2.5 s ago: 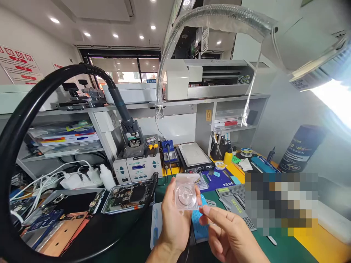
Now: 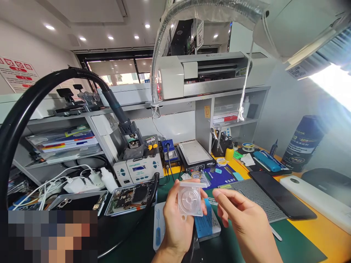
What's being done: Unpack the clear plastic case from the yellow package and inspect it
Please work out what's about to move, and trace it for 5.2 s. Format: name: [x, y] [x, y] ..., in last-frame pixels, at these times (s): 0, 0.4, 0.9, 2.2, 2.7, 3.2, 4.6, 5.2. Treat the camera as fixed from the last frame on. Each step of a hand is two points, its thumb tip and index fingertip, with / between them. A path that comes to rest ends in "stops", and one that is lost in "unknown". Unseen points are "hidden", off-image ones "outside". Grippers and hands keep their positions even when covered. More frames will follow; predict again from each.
clear plastic case with yellow label: [190, 199] [192, 199] [196, 198] [199, 198] [199, 198] [199, 200] [201, 199] [202, 198]
left hand: [179, 182]/[199, 182] [183, 181]/[199, 184] [187, 180]/[201, 184] [193, 188]/[207, 190] [192, 186]/[210, 194] [194, 188]/[213, 194] [195, 189]/[210, 195] [196, 188]/[211, 192]
right hand: [213, 189]/[210, 196] [213, 189]/[211, 195] [215, 193]/[211, 194] [211, 187]/[209, 192] [213, 190]/[211, 193] [215, 192]/[211, 193] [221, 198]/[211, 201] [223, 199]/[213, 204]

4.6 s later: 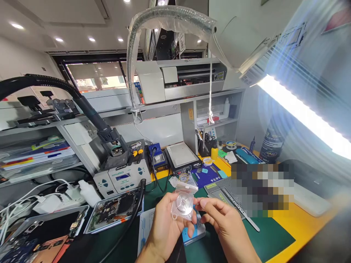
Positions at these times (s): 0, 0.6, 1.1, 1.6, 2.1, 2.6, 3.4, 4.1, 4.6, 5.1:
clear plastic case with yellow label: [184, 202] [185, 201] [186, 200] [187, 202] [187, 203] [188, 201] [188, 201] [189, 203] stops
left hand: [179, 193]/[193, 196] [179, 191]/[194, 194] [181, 190]/[197, 196] [183, 188]/[197, 194] [180, 190]/[195, 195] [184, 191]/[198, 196] [183, 186]/[196, 193] [182, 188]/[198, 197] [184, 192]/[195, 194] [187, 189]/[196, 196]
right hand: [202, 198]/[194, 202] [204, 199]/[196, 206] [207, 200]/[198, 206] [204, 202]/[197, 209] [204, 204]/[196, 213] [203, 206]/[195, 215] [199, 207]/[193, 213] [200, 206]/[195, 220] stops

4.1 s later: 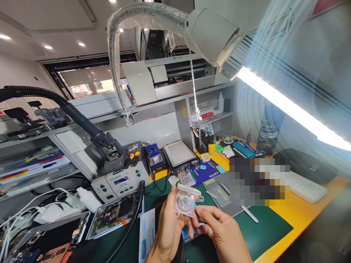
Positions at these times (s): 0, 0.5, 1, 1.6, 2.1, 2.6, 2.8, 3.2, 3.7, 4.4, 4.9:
clear plastic case with yellow label: [186, 201] [186, 201] [188, 201] [188, 201] [188, 201] [186, 201] [186, 199] [185, 197] [184, 196] [188, 200] [196, 199]
left hand: [178, 187]/[195, 194] [181, 191]/[192, 192] [182, 188]/[192, 194] [182, 189]/[196, 194] [179, 188]/[194, 198] [176, 186]/[192, 194] [175, 187]/[195, 196] [171, 187]/[188, 190] [170, 187]/[188, 189] [180, 195]/[190, 186] [195, 197]/[195, 218]
right hand: [196, 204]/[192, 217] [196, 205]/[193, 219] [197, 206]/[194, 218] [199, 205]/[197, 220] [204, 203]/[196, 215] [203, 209]/[195, 213] [205, 211]/[198, 216] [190, 220]/[187, 233] [184, 209]/[186, 235] [196, 197]/[196, 216] [202, 197]/[199, 211]

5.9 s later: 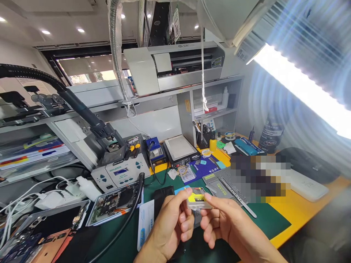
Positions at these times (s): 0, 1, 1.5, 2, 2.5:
left hand: [191, 187]/[188, 213] [189, 187]/[196, 209] [198, 190]/[202, 215] [198, 189]/[203, 217] [200, 191]/[203, 218]
right hand: [203, 192]/[200, 215] [203, 195]/[199, 209] [208, 199]/[205, 209] [209, 197]/[209, 212] [208, 199]/[209, 215]

